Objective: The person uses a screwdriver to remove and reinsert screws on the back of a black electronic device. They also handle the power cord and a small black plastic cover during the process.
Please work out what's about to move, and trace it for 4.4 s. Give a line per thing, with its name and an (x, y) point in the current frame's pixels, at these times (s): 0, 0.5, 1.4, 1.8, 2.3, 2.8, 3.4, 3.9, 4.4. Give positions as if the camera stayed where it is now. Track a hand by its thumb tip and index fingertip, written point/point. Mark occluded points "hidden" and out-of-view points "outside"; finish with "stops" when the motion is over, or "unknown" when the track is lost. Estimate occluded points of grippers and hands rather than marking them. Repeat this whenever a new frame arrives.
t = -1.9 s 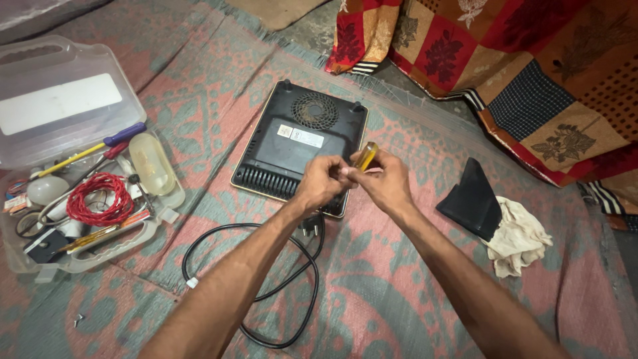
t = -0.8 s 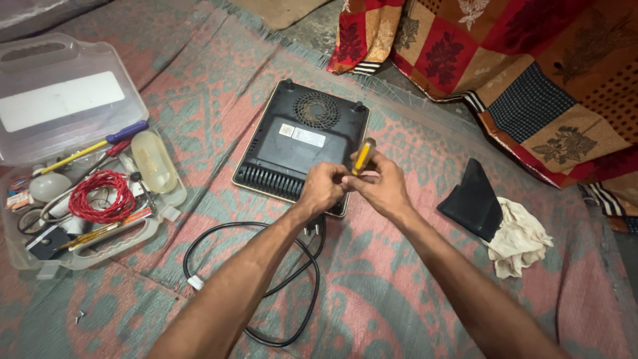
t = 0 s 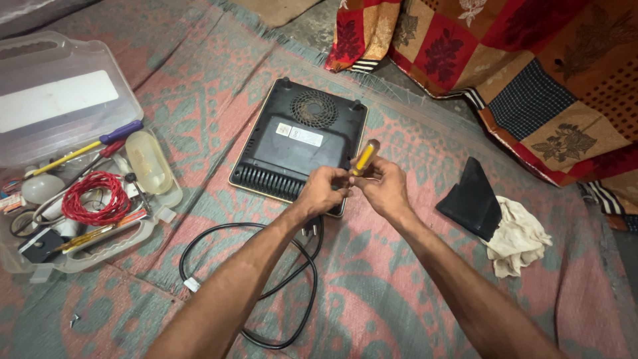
left hand: (352, 191)/(352, 180) (352, 190)/(346, 185) (353, 189)/(347, 182) (351, 177)/(352, 171) (357, 178)/(358, 164) (360, 181)/(358, 168) (360, 181)/(353, 167) (356, 179)/(356, 163) (358, 178)/(359, 165)
right hand: (353, 179)/(354, 162) (348, 179)/(355, 165) (353, 168)/(356, 158) (350, 169)/(359, 149) (353, 163)/(355, 143) (349, 164)/(354, 147) (346, 164)/(355, 148) (361, 166)/(352, 142) (355, 162)/(357, 142)

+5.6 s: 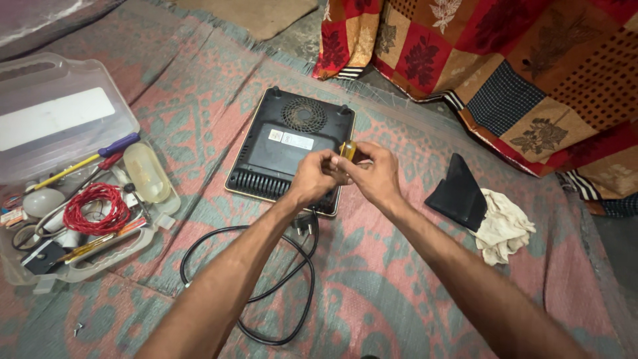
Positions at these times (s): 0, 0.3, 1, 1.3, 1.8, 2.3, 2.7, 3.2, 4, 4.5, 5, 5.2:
yellow-handled screwdriver: (345, 158) (344, 158) (334, 166) (324, 173) (333, 169) (340, 163) stops
left hand: (350, 179)/(344, 169) (350, 174)/(354, 163) (339, 178)/(343, 172) (332, 183)/(325, 173) (335, 187)/(340, 175) (341, 185)/(337, 171) (332, 177)/(330, 174) (328, 183)/(333, 179) (333, 185)/(332, 180) stops
right hand: (337, 160)/(346, 153) (341, 164)/(340, 145) (338, 169)/(334, 147) (320, 185)/(332, 162) (332, 173)/(329, 151) (331, 170)/(338, 150) (324, 172)/(330, 152) (335, 167)/(329, 143) (332, 176)/(333, 152) (331, 174)/(332, 156) stops

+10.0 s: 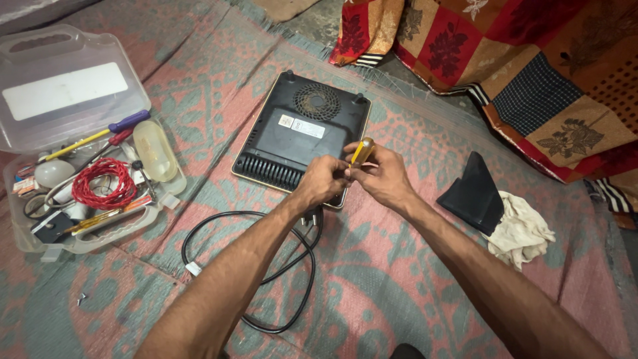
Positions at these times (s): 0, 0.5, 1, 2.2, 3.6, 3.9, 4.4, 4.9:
yellow-handled screwdriver: (357, 162) (355, 161) (354, 161) (356, 159) (352, 156) (349, 163) (352, 159) (363, 145)
right hand: (347, 171)/(347, 149) (345, 170)/(346, 150) (345, 170)/(346, 148) (346, 169)/(347, 147) (355, 165)/(350, 138) (346, 173)/(349, 156) (346, 170)/(349, 155) (357, 154)/(360, 138)

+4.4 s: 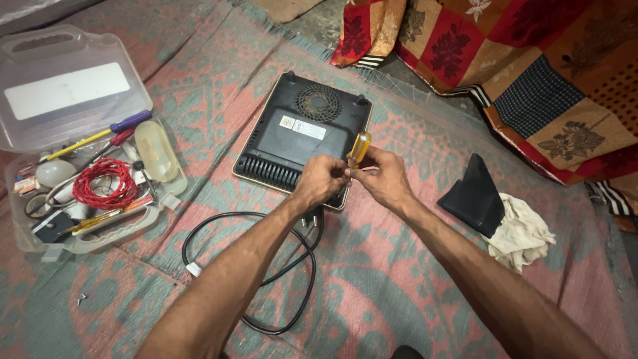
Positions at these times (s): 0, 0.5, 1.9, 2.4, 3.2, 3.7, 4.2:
yellow-handled screwdriver: (354, 161) (365, 146) (305, 147) (218, 190) (154, 229) (159, 234) (174, 229)
small silver screw: hidden hidden (238, 186) (149, 253) (72, 311) (64, 318) hidden
left hand: (349, 177)/(350, 176) (355, 174)/(353, 165) (219, 182)/(244, 178) (152, 260)/(161, 244) (52, 312)/(82, 287) (41, 317)/(75, 299) (74, 303)/(102, 281)
right hand: (348, 171)/(351, 156) (359, 155)/(362, 140) (312, 140)/(312, 139) (221, 185)/(223, 179) (158, 220)/(156, 217) (159, 229)/(159, 226) (176, 222)/(175, 220)

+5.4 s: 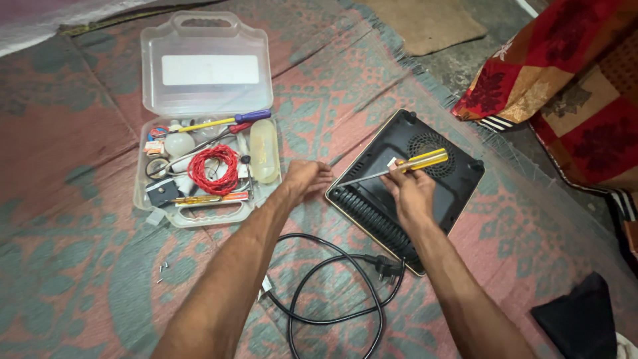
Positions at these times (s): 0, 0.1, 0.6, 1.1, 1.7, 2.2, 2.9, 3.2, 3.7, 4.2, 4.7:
yellow-handled screwdriver: (395, 170) (393, 163) (376, 153) (359, 158) (352, 161) (357, 156) (352, 158) (358, 153) (366, 158) (357, 158) (349, 150)
left hand: (323, 166)/(332, 170) (323, 167)/(330, 169) (323, 176)/(335, 169) (335, 182)/(345, 172) (339, 180)/(347, 173) (342, 178)/(349, 170) (344, 174)/(349, 169) (344, 171)/(350, 167) (347, 175)/(357, 166) (352, 179)/(349, 168) (344, 170)/(351, 160)
right hand: (394, 166)/(395, 163) (391, 163)/(395, 157) (370, 157)/(376, 146) (355, 163)/(358, 151) (345, 167)/(349, 155) (347, 158)/(355, 143) (344, 163)/(343, 146) (347, 155)/(356, 149) (354, 161)/(362, 151) (348, 166)/(353, 140) (344, 153)/(353, 141)

